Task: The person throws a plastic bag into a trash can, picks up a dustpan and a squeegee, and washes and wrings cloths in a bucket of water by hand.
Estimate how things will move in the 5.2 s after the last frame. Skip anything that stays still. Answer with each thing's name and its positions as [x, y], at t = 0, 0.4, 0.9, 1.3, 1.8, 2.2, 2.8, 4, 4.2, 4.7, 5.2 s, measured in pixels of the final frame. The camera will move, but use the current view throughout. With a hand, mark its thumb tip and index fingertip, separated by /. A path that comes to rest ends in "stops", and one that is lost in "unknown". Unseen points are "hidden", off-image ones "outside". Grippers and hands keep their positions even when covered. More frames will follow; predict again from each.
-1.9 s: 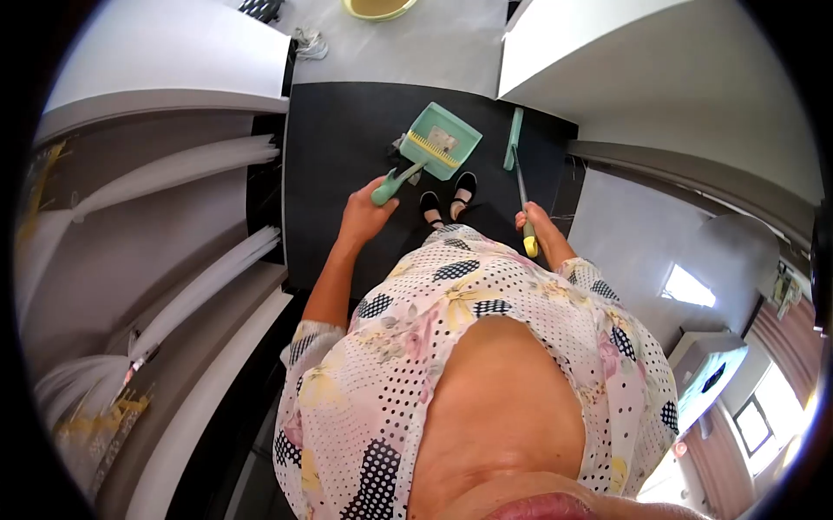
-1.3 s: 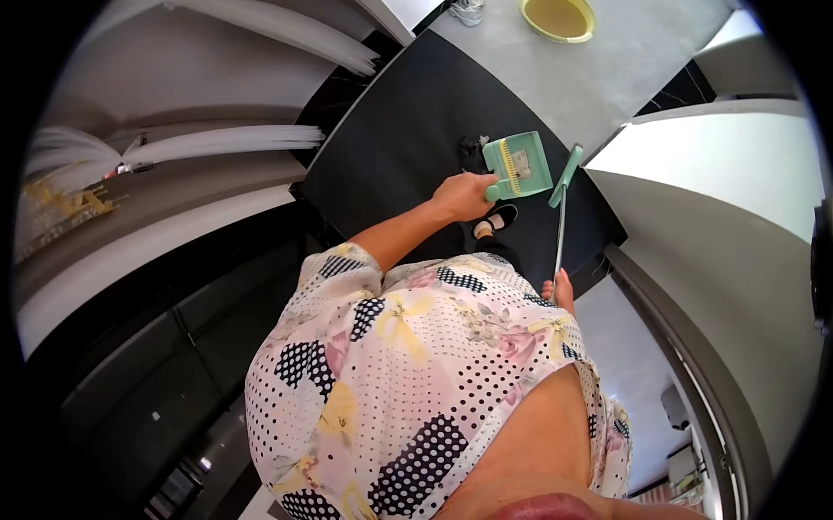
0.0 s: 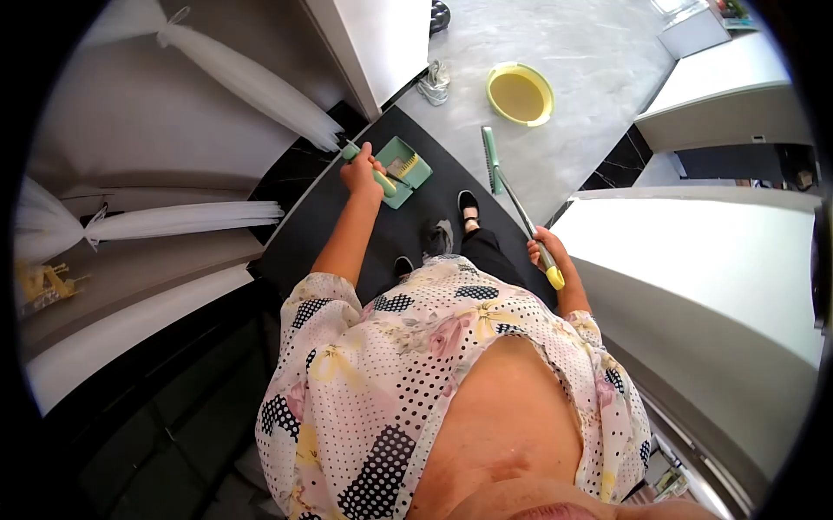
green long-handled dustpan: [398, 170] [469, 138] [491, 129] [562, 147] [565, 162] [526, 194] stops
green broom with metal handle: [513, 198] [537, 199] [543, 201] [599, 212] [606, 203] [600, 230] [614, 237] [652, 246] [645, 242] [631, 213] [644, 196]
left hand: [368, 144]/[366, 157] [427, 123]/[425, 134] [471, 136]/[466, 140] [598, 170]/[590, 169] [616, 225]/[603, 211] [590, 255]/[576, 243] [533, 223]/[529, 220] [510, 210]/[507, 208] [507, 206]/[504, 204] [471, 184]/[470, 183] [473, 179]/[471, 178]
right hand: [534, 234]/[536, 234] [551, 225]/[552, 233] [560, 219]/[557, 227] [610, 221]/[603, 219] [633, 222]/[621, 217] [635, 280]/[624, 264] [651, 284]/[651, 275] [686, 276]/[678, 278] [677, 275]/[670, 277] [670, 244]/[663, 248] [688, 227]/[690, 228]

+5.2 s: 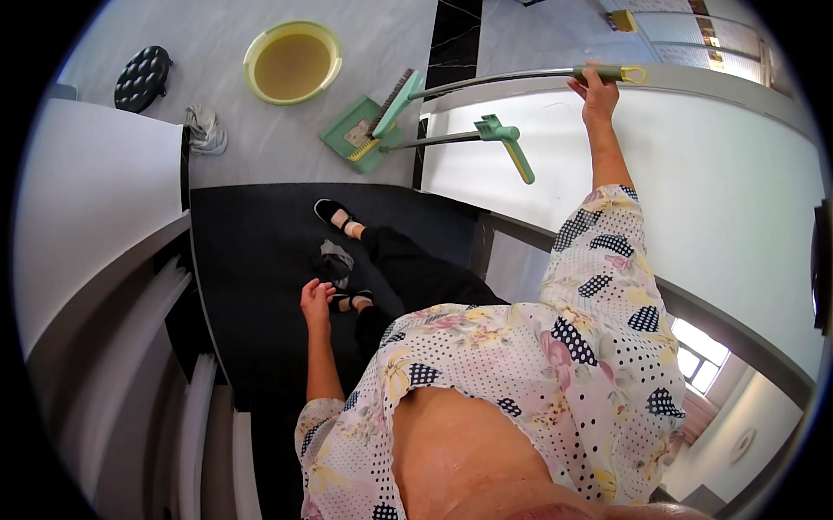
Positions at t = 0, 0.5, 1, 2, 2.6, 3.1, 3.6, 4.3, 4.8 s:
green broom with metal handle: [492, 78] [495, 72] [490, 102] [431, 67] stops
light grey cloth: [336, 259] [336, 259] [336, 259] [336, 259] [336, 259] [308, 279] [344, 301] [268, 135] [297, 19]
black and olive green cloth: [329, 269] [329, 269] [329, 269] [329, 269] [329, 269] [304, 288] [339, 299] [298, 115] [321, 30]
left hand: [321, 284]/[319, 278] [312, 287]/[310, 281] [315, 282]/[312, 276] [310, 298]/[306, 293] [309, 304]/[305, 299] [323, 336]/[322, 333] [323, 319]/[325, 317] [242, 129]/[251, 123] [293, 3]/[294, 2]
right hand: [586, 70]/[588, 64] [570, 79]/[571, 70] [574, 90]/[572, 88] [552, 82]/[547, 84] [407, 139]/[397, 133] [303, 288]/[295, 283] [326, 296]/[319, 293] [275, 103]/[277, 106] [321, 9]/[323, 19]

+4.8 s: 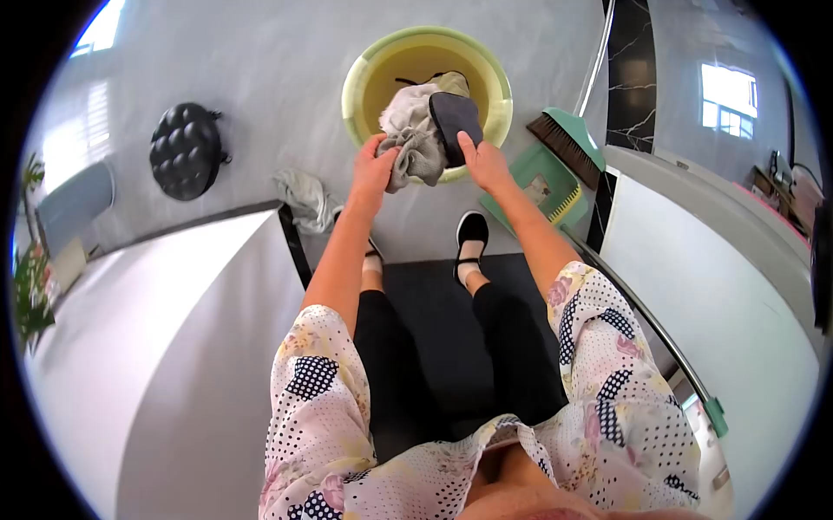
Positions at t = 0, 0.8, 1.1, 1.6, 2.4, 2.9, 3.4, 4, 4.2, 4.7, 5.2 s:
light grey cloth: [413, 146] [394, 129] [375, 151] [375, 151] [441, 131] [437, 126] [417, 117] [391, 126] [402, 137] [445, 142] [413, 156]
black and olive green cloth: [453, 121] [445, 97] [441, 104] [445, 125] [447, 94] stops
left hand: [395, 143]/[392, 133] [404, 102]/[403, 99] [402, 117]/[405, 119] [431, 176]/[423, 170] [432, 142]/[429, 129] [447, 120]/[441, 123] [390, 122]/[392, 111] [379, 133]/[376, 129] [389, 130]/[387, 130] [412, 160]/[418, 150] [396, 175]/[396, 171]
right hand: [458, 137]/[467, 149] [417, 123]/[421, 118] [421, 139]/[414, 132] [435, 149]/[422, 142] [447, 148]/[444, 146] [471, 136]/[461, 138] [427, 146]/[437, 145] [390, 141]/[399, 135] [412, 139]/[417, 137] [441, 158]/[445, 152] [413, 164]/[422, 162]

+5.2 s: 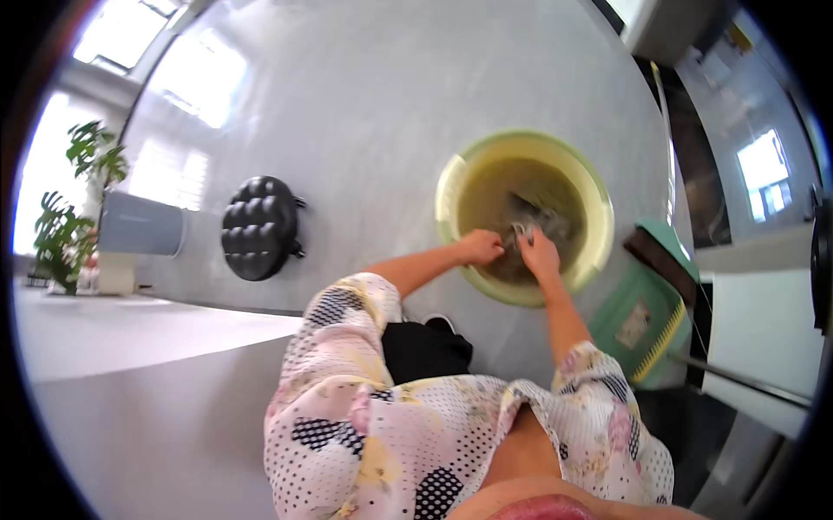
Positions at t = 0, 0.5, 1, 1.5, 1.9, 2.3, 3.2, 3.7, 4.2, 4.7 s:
light grey cloth: [515, 243] [494, 266] [494, 270] [494, 265] [502, 273] [522, 248] [521, 270] [527, 278] [505, 280] [513, 265]
left hand: [500, 251]/[499, 250] [484, 244]/[481, 258] [483, 243]/[479, 259] [486, 251]/[488, 264] [505, 257]/[501, 255] [539, 243]/[526, 246] [528, 269]/[521, 264] [535, 276]/[526, 276] [516, 265]/[512, 263] [507, 276]/[504, 272]
right hand: [521, 239]/[529, 241] [488, 277]/[498, 275] [489, 274]/[500, 259] [497, 262]/[494, 256] [524, 261]/[508, 258] [529, 227]/[515, 220] [523, 247]/[506, 245] [521, 248]/[506, 243] [525, 258]/[510, 254] [514, 263]/[498, 264]

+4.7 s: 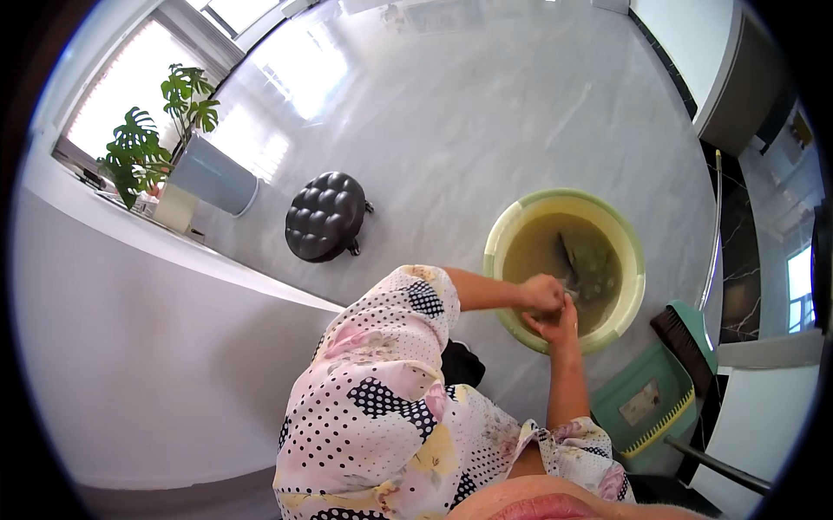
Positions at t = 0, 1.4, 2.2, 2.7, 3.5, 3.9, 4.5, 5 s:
light grey cloth: [562, 299] [585, 309] [572, 306] [566, 302] [582, 252] [633, 260] [626, 266] [606, 264]
darker grey cloth: hidden hidden hidden hidden [557, 234] [562, 210] [570, 219] [577, 234]
left hand: [556, 304]/[553, 301] [582, 318]/[592, 302] [572, 322]/[577, 315] [577, 306]/[573, 303] [556, 206]/[552, 215] [556, 193]/[562, 197] [574, 196]/[580, 198] [583, 212]/[591, 218]
right hand: [564, 295]/[549, 294] [598, 293]/[585, 273] [582, 284]/[574, 281] [571, 287]/[564, 279] [604, 263]/[604, 255] [662, 263]/[653, 247] [652, 253]/[648, 250] [615, 252]/[616, 255]

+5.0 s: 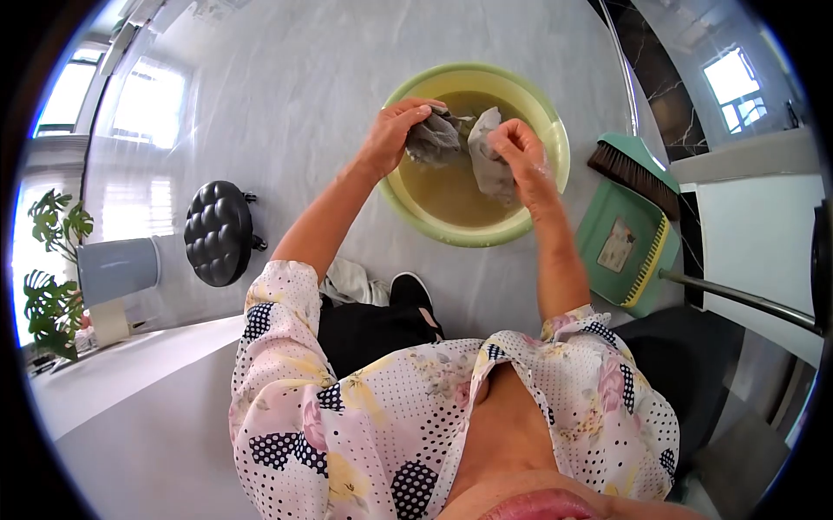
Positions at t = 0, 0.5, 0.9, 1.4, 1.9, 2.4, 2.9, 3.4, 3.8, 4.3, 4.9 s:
light grey cloth: [489, 156] [468, 149] [445, 200] [459, 206] [483, 219] [490, 211] [482, 215] [481, 220] [485, 219] [448, 212] [423, 228]
left hand: [427, 109]/[443, 109] [417, 152]/[427, 139] [418, 212]/[427, 199] [456, 235]/[464, 212] [479, 242]/[482, 213] [498, 208]/[490, 209] [500, 216]/[485, 201] [494, 205]/[480, 182] [493, 235]/[492, 209] [464, 230]/[461, 219] [448, 239]/[448, 230]
right hand: [494, 137]/[498, 139] [492, 123]/[489, 118] [455, 220]/[450, 213] [471, 190]/[461, 177] [493, 198]/[470, 187] [481, 195]/[469, 178] [487, 197]/[469, 179] [483, 207]/[456, 190] [498, 196]/[464, 178] [480, 189]/[455, 172] [430, 221]/[410, 202]

